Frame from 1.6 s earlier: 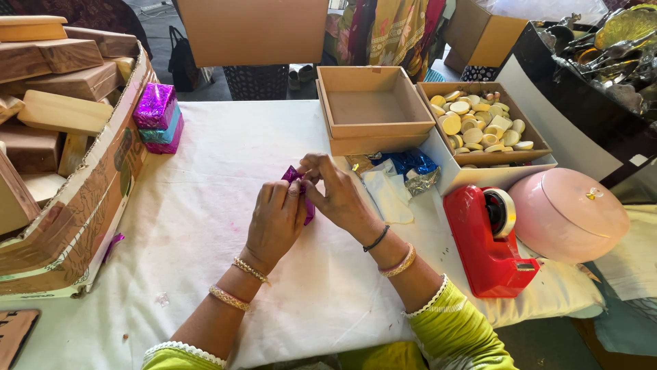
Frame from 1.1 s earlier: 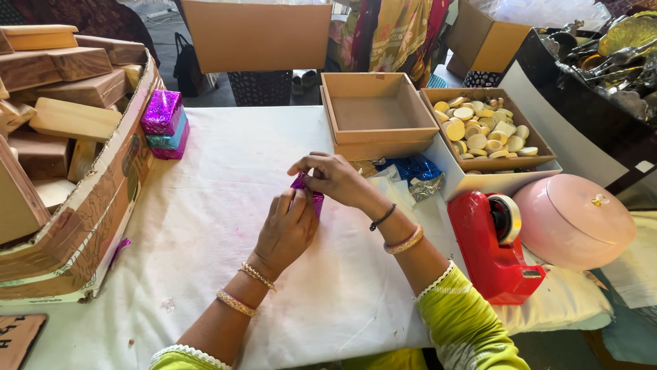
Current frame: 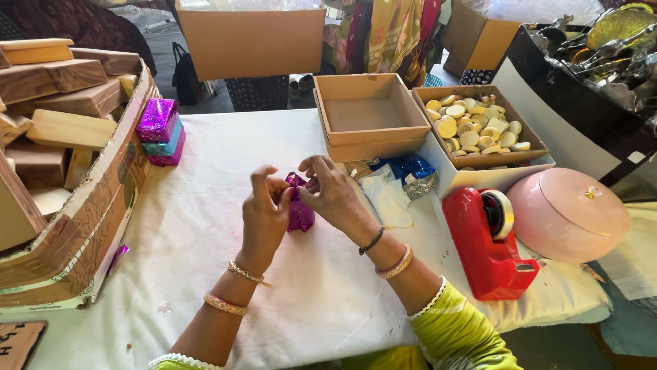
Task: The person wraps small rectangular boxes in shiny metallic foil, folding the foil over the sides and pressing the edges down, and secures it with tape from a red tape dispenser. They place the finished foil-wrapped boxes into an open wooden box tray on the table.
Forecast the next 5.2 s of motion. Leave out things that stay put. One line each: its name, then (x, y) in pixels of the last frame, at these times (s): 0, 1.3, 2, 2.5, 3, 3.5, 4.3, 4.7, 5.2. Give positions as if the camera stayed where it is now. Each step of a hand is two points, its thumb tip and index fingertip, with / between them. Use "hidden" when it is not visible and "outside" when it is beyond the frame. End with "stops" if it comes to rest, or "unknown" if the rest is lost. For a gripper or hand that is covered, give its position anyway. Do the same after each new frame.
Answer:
left hand: (289, 188)/(274, 169) (290, 186)/(291, 182) (293, 190)/(292, 183) (292, 194)/(291, 193) (291, 205)/(302, 183) (296, 205)/(300, 190) (294, 214)/(300, 195) stops
right hand: (302, 186)/(304, 170) (302, 182)/(302, 178) (301, 186)/(302, 182) (307, 203)/(302, 192) (307, 202)/(302, 190) (318, 205)/(326, 186) (536, 255)/(529, 250) (519, 253)/(522, 249) (525, 257)/(530, 257)

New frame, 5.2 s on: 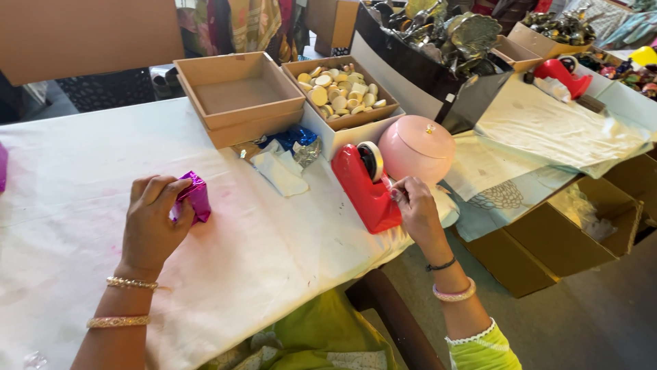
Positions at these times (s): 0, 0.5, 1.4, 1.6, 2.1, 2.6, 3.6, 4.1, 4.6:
left hand: (187, 201)/(188, 181) (186, 202)/(188, 180) (183, 201)/(176, 181) (184, 201)/(177, 181) (182, 204)/(176, 187) (185, 203)/(173, 185) (187, 204)/(177, 181) (186, 202)/(175, 189) (190, 208)/(177, 190)
right hand: (394, 191)/(397, 190) (400, 191)/(404, 190) (401, 211)/(401, 214) (400, 214)/(400, 216) (280, 214)/(281, 216) (190, 177)/(199, 180) (191, 186)/(201, 175) (199, 163)/(209, 156) (184, 177)/(188, 166)

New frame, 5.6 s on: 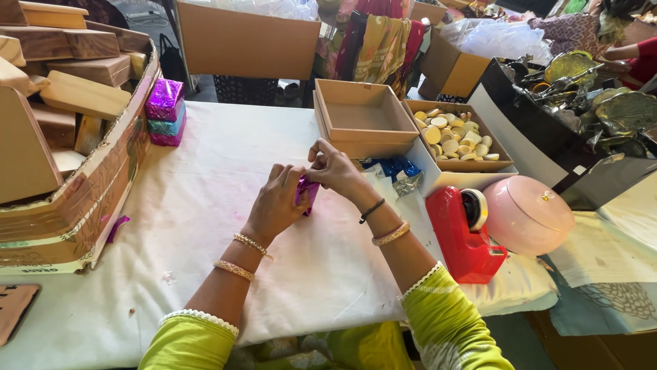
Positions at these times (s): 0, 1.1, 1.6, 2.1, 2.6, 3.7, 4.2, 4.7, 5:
left hand: (309, 194)/(304, 170) (307, 192)/(305, 172) (310, 191)/(308, 168) (295, 175)/(300, 167) (296, 181)/(303, 169) (304, 189)/(304, 180) stops
right hand: (302, 171)/(313, 161) (304, 177)/(319, 170) (309, 158)/(316, 150) (303, 173)/(311, 163) (307, 164)/(312, 161) (336, 160)/(342, 165) (317, 173)/(315, 172) stops

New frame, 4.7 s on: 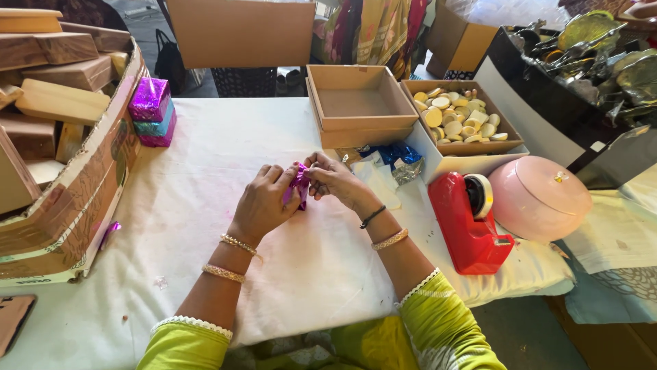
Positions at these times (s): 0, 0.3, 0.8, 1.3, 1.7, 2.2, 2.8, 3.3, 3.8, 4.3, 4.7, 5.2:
left hand: (294, 189)/(296, 165) (295, 190)/(285, 162) (289, 183)/(288, 165) (288, 184)/(287, 169) (292, 186)/(287, 166) (291, 188)/(286, 172) (290, 189)/(284, 181) (290, 194)/(286, 179) (291, 194)/(290, 176) (289, 191)/(290, 178) (289, 193)/(291, 182) (290, 195)/(296, 167)
right hand: (306, 170)/(305, 170) (308, 172)/(308, 170) (307, 177)/(299, 166) (305, 173)/(303, 164) (300, 172)/(295, 164) (292, 178)/(293, 172) (297, 178)/(299, 174) (296, 169)/(295, 167) (293, 168)/(293, 166) (292, 168)/(291, 167) (293, 173)/(297, 158) (309, 163)/(305, 157)

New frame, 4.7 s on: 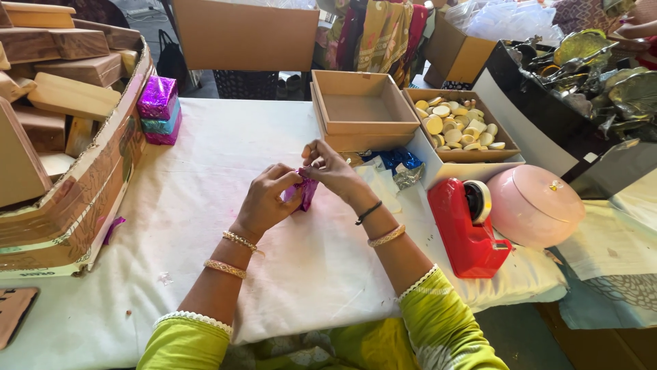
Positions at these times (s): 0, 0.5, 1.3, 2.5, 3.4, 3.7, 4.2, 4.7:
left hand: (298, 190)/(300, 180) (299, 193)/(306, 165) (293, 188)/(296, 164) (302, 182)/(299, 174) stops
right hand: (302, 172)/(305, 157) (317, 162)/(313, 156) (441, 231)/(438, 227) (490, 232)/(492, 232) (503, 237)/(509, 231) (496, 258)/(507, 255) (498, 261)/(501, 261) (458, 276)/(461, 275)

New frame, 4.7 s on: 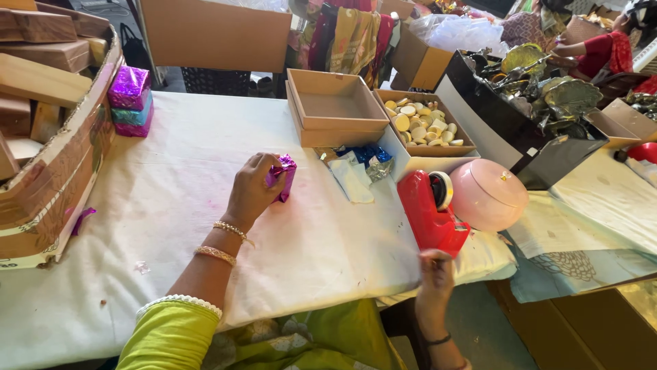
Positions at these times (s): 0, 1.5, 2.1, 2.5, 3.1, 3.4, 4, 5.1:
small box wrapped in magenta foil: (281, 178) (282, 182) (281, 178) (277, 164) (289, 161) (286, 172) (292, 176) (298, 173)
left hand: (283, 172)/(276, 163) (287, 174)/(277, 159) (287, 175)/(273, 155) (263, 153)/(248, 140) (278, 179)/(272, 163) (283, 178)/(277, 161) (288, 167)/(289, 159) (292, 174)/(287, 135)
right hand: (425, 258)/(428, 257) (279, 162)/(286, 159) (289, 158)/(293, 151) (317, 139)/(302, 147) (301, 158)/(307, 133) (299, 163)/(299, 143) (295, 163)/(294, 145) (300, 153)/(304, 143)

